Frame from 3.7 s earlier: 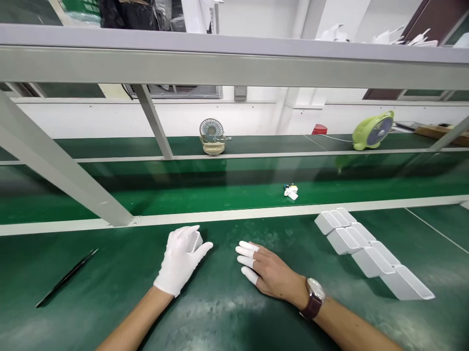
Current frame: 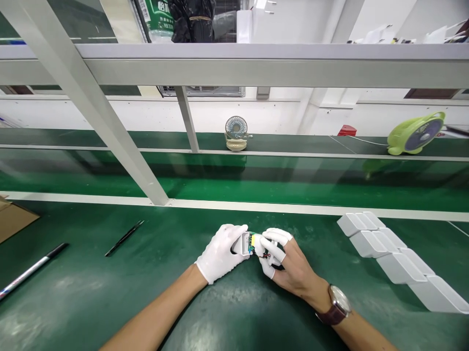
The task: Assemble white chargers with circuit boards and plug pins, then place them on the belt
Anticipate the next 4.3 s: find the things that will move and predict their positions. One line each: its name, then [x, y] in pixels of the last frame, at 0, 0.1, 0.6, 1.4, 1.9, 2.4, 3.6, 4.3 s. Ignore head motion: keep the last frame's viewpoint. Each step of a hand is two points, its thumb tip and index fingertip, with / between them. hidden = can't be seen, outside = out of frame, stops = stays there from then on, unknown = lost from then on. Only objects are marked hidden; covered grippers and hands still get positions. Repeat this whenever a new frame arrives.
white charger shell: [243, 244] [243, 244] [243, 246] [244, 246] [234, 232] [234, 232] [238, 233] [243, 247]
left hand: [245, 251]/[247, 228] [246, 251]/[248, 228] [249, 251]/[252, 231] [249, 253]/[250, 231] [249, 264]/[244, 222] [252, 268]/[252, 241] [246, 251]/[232, 214] [244, 252]/[250, 230]
right hand: [269, 256]/[262, 240] [269, 255]/[261, 240] [269, 257]/[260, 241] [269, 258]/[261, 239] [271, 260]/[270, 239] [270, 264]/[267, 242] [271, 256]/[273, 236] [267, 260]/[264, 239]

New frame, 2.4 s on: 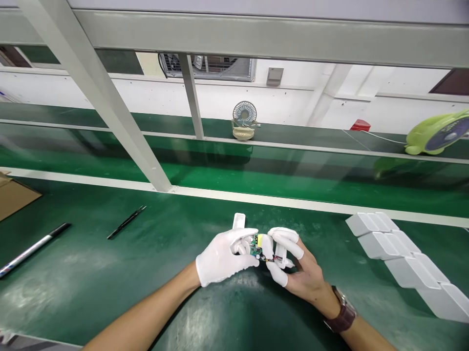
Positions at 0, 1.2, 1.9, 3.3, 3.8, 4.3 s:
white charger shell: [239, 222] [241, 225] [247, 240] [248, 239] [249, 244] [253, 240]
circuit board with white plug pins: [264, 248] [265, 237] [261, 241] [263, 240] [263, 244] [257, 237]
left hand: [256, 262]/[257, 234] [248, 243]/[237, 205] [248, 244]/[256, 223] [252, 246]/[257, 226] [257, 255]/[259, 229] [253, 244]/[255, 230]
right hand: [276, 259]/[276, 237] [277, 251]/[283, 231] [272, 255]/[272, 233] [273, 253]/[271, 230] [267, 256]/[266, 231] [274, 246]/[269, 232]

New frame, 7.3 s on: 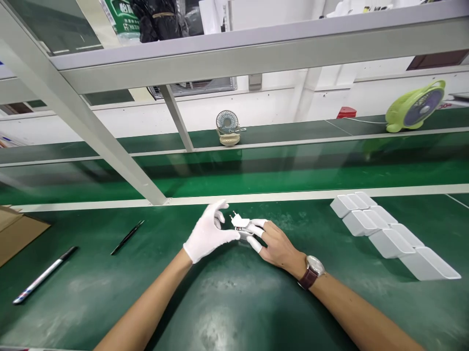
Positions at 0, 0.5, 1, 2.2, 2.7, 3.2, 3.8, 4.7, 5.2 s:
left hand: [238, 234]/[228, 203] [244, 236]/[239, 233] [249, 247]/[243, 216] [223, 224]/[231, 222] [248, 250]/[239, 218] [249, 249]/[244, 223] [249, 251]/[241, 221] [242, 239]/[238, 233] [247, 245]/[241, 226]
right hand: [252, 238]/[245, 226] [252, 240]/[245, 225] [254, 226]/[248, 220] [251, 240]/[242, 231] [252, 226]/[250, 222] [251, 228]/[245, 229] [250, 233]/[243, 232] [251, 228]/[243, 225] [251, 229]/[242, 225]

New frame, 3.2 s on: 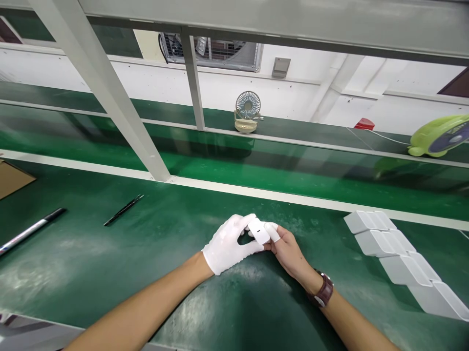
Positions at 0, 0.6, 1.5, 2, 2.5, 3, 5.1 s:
white charger shell: [259, 231] [261, 234] [252, 235] [253, 231] [255, 232] [257, 235] [246, 218]
black tweezers: [123, 211] [123, 211] [123, 211] [123, 211] [123, 211] [123, 211] [275, 216]
left hand: [259, 247]/[258, 219] [259, 249]/[257, 218] [255, 236]/[252, 229] [258, 243]/[254, 222] [254, 240]/[257, 222] [233, 222]/[242, 217] [249, 204]/[246, 205]
right hand: [266, 226]/[256, 226] [263, 231]/[253, 227] [268, 227]/[255, 221] [268, 228]/[255, 220] [270, 227]/[258, 219] [263, 240]/[261, 232] [302, 226]/[295, 218]

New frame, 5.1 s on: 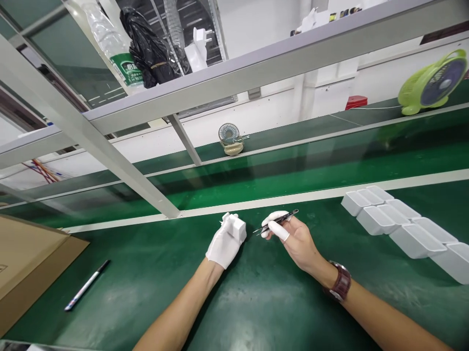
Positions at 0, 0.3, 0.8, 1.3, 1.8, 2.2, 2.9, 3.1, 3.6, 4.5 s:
white charger shell: [238, 230] [223, 238] [222, 241] [228, 245] [236, 250] [237, 251] [238, 256] [240, 259] [240, 256] [228, 230]
black tweezers: [277, 221] [275, 231] [272, 235] [267, 249] [266, 263] [263, 266] [261, 267] [260, 267] [258, 259] [262, 236]
left hand: [235, 218]/[235, 219] [217, 224]/[227, 222] [217, 227]/[222, 231] [223, 227]/[227, 231] [232, 230]/[235, 234] [236, 232]/[239, 236] [241, 241]/[242, 237] [242, 244]/[244, 237] [241, 240]/[242, 236] [238, 229]/[230, 220]
right hand: [272, 225]/[269, 220] [263, 234]/[259, 229] [260, 240]/[259, 233] [256, 253]/[253, 248] [255, 268]/[246, 261] [255, 268]/[243, 261] [256, 272]/[243, 262] [255, 274]/[243, 265] [251, 268]/[244, 260] [264, 241]/[260, 230]

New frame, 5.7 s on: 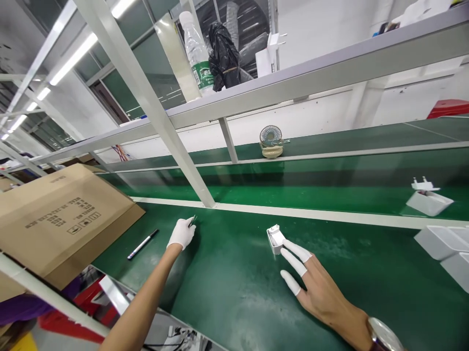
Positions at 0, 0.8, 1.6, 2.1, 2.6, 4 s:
circuit board with white plug pins: [275, 233] [275, 233] [275, 233] [277, 231] [282, 230] [286, 226]
left hand: [195, 225]/[196, 220] [198, 228]/[199, 226] [193, 223]/[193, 219] [285, 252]/[278, 226] [290, 249]/[281, 240] [288, 255]/[284, 231]
right hand: [288, 273]/[282, 249] [290, 272]/[284, 249] [292, 266]/[287, 243] [294, 262]/[283, 244] [291, 260]/[283, 240] [299, 250]/[293, 237]

